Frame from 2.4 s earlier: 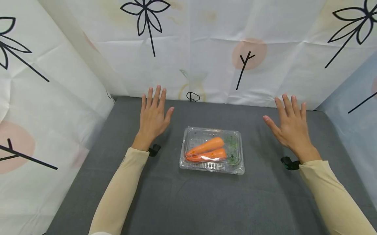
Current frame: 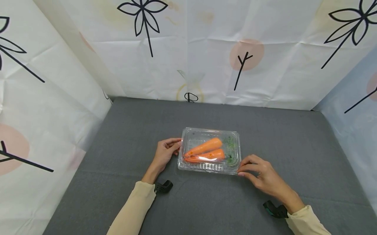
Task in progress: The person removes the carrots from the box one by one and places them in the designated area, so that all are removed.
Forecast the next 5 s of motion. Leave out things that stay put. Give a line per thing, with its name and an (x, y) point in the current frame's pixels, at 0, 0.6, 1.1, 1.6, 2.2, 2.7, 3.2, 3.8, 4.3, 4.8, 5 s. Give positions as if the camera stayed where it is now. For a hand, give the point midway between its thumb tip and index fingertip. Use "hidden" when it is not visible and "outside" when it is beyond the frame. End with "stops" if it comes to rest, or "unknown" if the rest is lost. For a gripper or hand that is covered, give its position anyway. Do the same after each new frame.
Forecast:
clear plastic clamshell box lid: (210, 149) (209, 149) (209, 148) (210, 140) (211, 120) (211, 109) (212, 108) (210, 116) stops
right hand: (238, 176) (238, 175) (238, 173) (241, 165) (246, 128) (243, 106) (237, 104) (233, 114) (232, 119) stops

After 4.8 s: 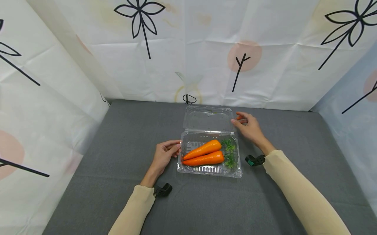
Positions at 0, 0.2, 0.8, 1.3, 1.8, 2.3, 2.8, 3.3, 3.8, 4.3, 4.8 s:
dark orange carrot with green leaves: (209, 159) (209, 159) (209, 159) (208, 160) (208, 161) (208, 161) (214, 146) (251, 133) (285, 135) (301, 142) (300, 145)
right hand: (234, 117) (233, 119) (217, 146) (211, 157) (210, 163) (210, 163) (218, 151) (254, 139) (289, 140) (305, 146) (305, 148)

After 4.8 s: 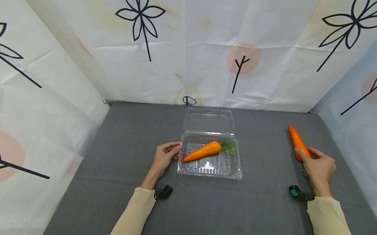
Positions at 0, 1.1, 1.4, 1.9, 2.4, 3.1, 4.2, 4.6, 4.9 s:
right hand: (304, 149) (305, 147) (303, 144) (277, 141) (246, 144) (218, 147) (207, 148) stops

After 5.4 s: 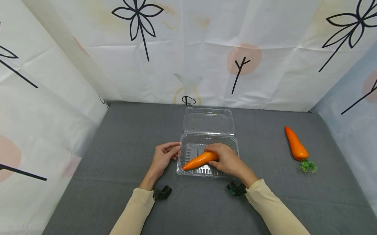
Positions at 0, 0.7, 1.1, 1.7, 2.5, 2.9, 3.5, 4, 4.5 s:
light orange carrot with green leaves: (204, 159) (204, 158) (204, 159) (205, 154) (222, 140) (238, 135) (265, 133) (275, 139) (276, 143)
right hand: (206, 157) (207, 157) (206, 158) (205, 154) (224, 143) (240, 140) (267, 138) (276, 142) (278, 147)

